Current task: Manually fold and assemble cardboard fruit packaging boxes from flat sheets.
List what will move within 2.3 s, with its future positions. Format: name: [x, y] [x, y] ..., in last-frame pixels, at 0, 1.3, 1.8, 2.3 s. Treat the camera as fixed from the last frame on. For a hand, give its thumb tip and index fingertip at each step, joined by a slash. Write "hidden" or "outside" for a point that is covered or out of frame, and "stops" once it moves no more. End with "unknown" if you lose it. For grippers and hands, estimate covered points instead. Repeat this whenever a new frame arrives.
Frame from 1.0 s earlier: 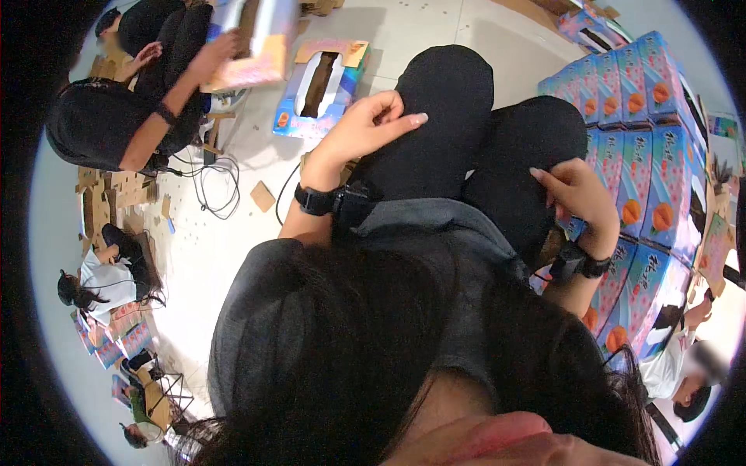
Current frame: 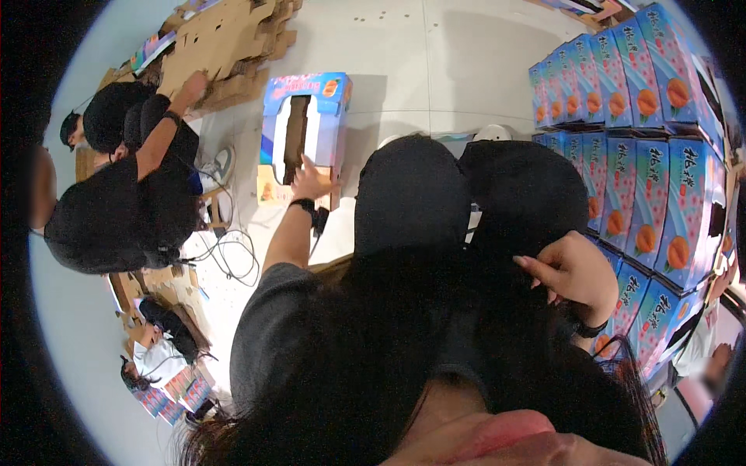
colorful peach-print cardboard box: [301, 136] [478, 441] [554, 432] [531, 450]
left hand: [337, 182]/[301, 151] [379, 299]/[337, 297] [436, 319]/[487, 309] [498, 328]/[532, 320]
right hand: [521, 262]/[545, 285] [596, 360]/[600, 363] [566, 283]/[594, 273] [559, 301]/[573, 299]

